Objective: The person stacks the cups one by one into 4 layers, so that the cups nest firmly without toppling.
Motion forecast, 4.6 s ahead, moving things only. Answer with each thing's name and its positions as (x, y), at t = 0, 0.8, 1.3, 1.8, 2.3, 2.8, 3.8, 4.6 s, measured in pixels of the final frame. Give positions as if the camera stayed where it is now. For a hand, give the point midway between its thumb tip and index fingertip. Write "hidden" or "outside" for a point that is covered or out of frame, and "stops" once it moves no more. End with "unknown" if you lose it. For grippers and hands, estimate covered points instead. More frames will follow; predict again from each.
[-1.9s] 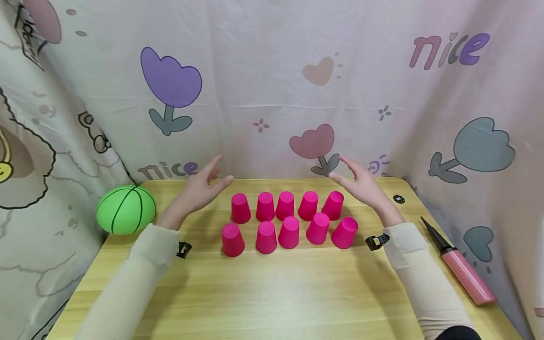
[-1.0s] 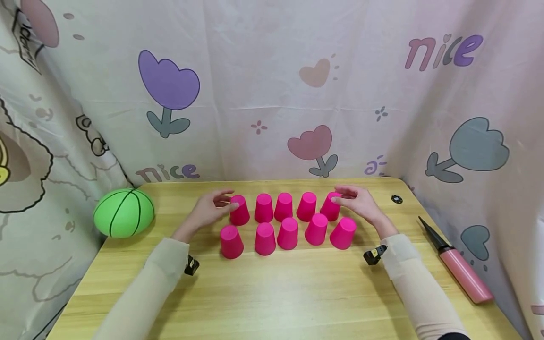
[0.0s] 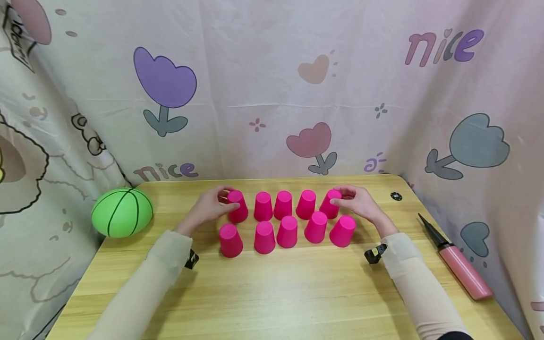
pink plastic cup: (237, 206) (249, 175) (252, 179) stops
pink plastic cup: (330, 204) (330, 204) (333, 199) (326, 184) (300, 170) (283, 170) (272, 181) (273, 182)
left hand: (230, 199) (243, 168) (247, 172) (246, 175) (238, 169) (236, 183) (226, 230) (226, 237)
right hand: (329, 196) (328, 197) (331, 191) (323, 177) (296, 164) (277, 162) (264, 173) (265, 175)

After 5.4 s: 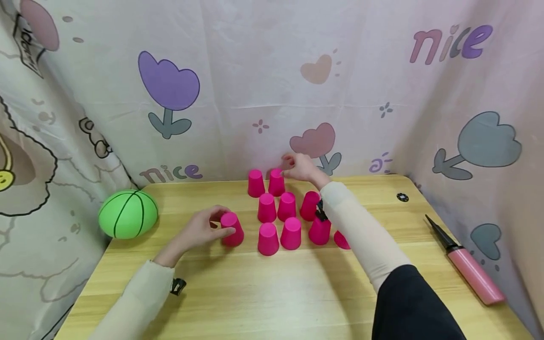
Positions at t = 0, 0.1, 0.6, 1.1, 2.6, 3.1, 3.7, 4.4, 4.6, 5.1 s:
pink plastic cup: (232, 230) (231, 223) (231, 195) (234, 188) stops
pink plastic cup: (341, 240) (341, 240) (341, 240) (341, 240) (345, 233) (344, 233) (346, 219) (331, 179) (322, 174) (302, 167)
left hand: (227, 224) (227, 217) (226, 188) (228, 180) (230, 178) (225, 175) (214, 181) (242, 210) (249, 219) (260, 233)
right hand: (277, 166) (281, 163) (306, 170) (329, 192) (341, 226) (342, 232) (343, 217) (328, 178) (318, 172) (297, 164)

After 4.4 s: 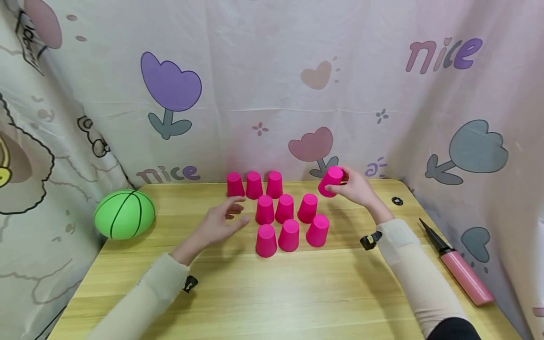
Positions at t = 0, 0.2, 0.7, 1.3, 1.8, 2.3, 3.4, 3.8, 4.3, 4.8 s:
pink plastic cup: (331, 181) (321, 176) (302, 169) (294, 180) stops
pink plastic cup: (266, 241) (266, 241) (266, 241) (266, 241) (267, 242) (267, 242) (258, 226) (248, 199) (242, 178) (240, 169)
left hand: (241, 211) (249, 220) (259, 234) (263, 239) (263, 241) (265, 241) (255, 225) (245, 196) (238, 173) (234, 164)
right hand: (326, 180) (316, 174) (296, 166) (287, 176) (286, 178) (287, 177) (314, 190) (316, 209) (315, 220) (314, 225)

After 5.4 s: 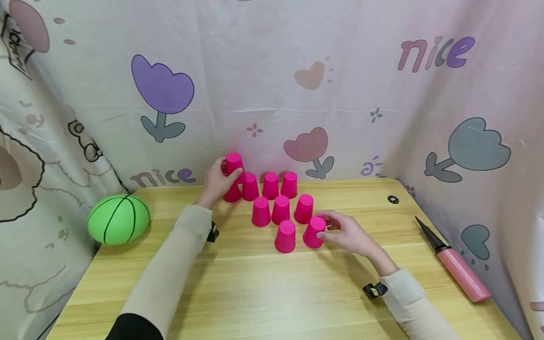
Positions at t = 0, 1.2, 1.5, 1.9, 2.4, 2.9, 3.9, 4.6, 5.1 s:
pink plastic cup: (314, 232) (314, 228) (314, 208) (303, 184) (289, 171) (284, 169) stops
pink plastic cup: (286, 236) (286, 236) (286, 236) (286, 236) (286, 236) (286, 236) (285, 237) (285, 238) (273, 216)
left hand: (227, 163) (226, 162) (220, 164) (215, 176) (234, 198) (260, 223) (285, 234) (281, 235) (269, 211)
right hand: (312, 227) (311, 224) (310, 204) (299, 179) (285, 165) (279, 162) (278, 160) (278, 159) (293, 165)

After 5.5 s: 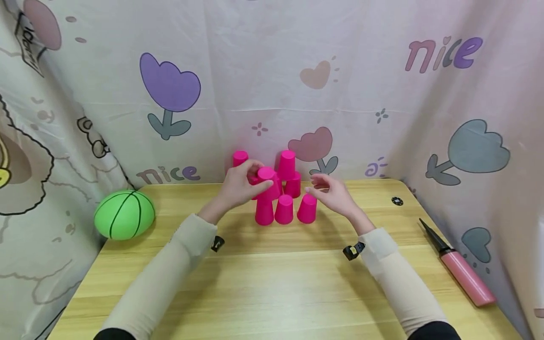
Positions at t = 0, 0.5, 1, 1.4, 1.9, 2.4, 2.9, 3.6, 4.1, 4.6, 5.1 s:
pink plastic cup: (267, 184) (268, 166) stops
pink plastic cup: (307, 209) (307, 209) (307, 209) (307, 210) (308, 209) (307, 210) (308, 209) (307, 188) (300, 171) (293, 154) (285, 146)
left hand: (263, 177) (262, 158) (258, 156) (257, 156) (258, 157) (257, 155) (250, 155) (245, 184) (251, 197) (260, 208) (261, 210)
right hand: (303, 184) (303, 198) (304, 201) (303, 202) (304, 202) (303, 202) (304, 205) (303, 184) (295, 165) (288, 149) (279, 140)

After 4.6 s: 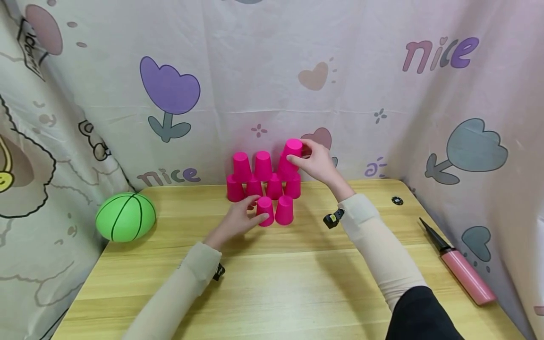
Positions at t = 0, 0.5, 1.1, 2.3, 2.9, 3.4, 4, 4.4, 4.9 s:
pink plastic cup: (292, 155) (284, 146) (276, 143) stops
pink plastic cup: (265, 212) (266, 213) (265, 213) (266, 213) (252, 185) (250, 152) (252, 145) stops
left hand: (260, 208) (261, 210) (261, 211) (261, 210) (246, 180) (246, 146) (245, 137) stops
right hand: (287, 150) (278, 141) (270, 137) (276, 139) (287, 160) (282, 190) (278, 201) stops

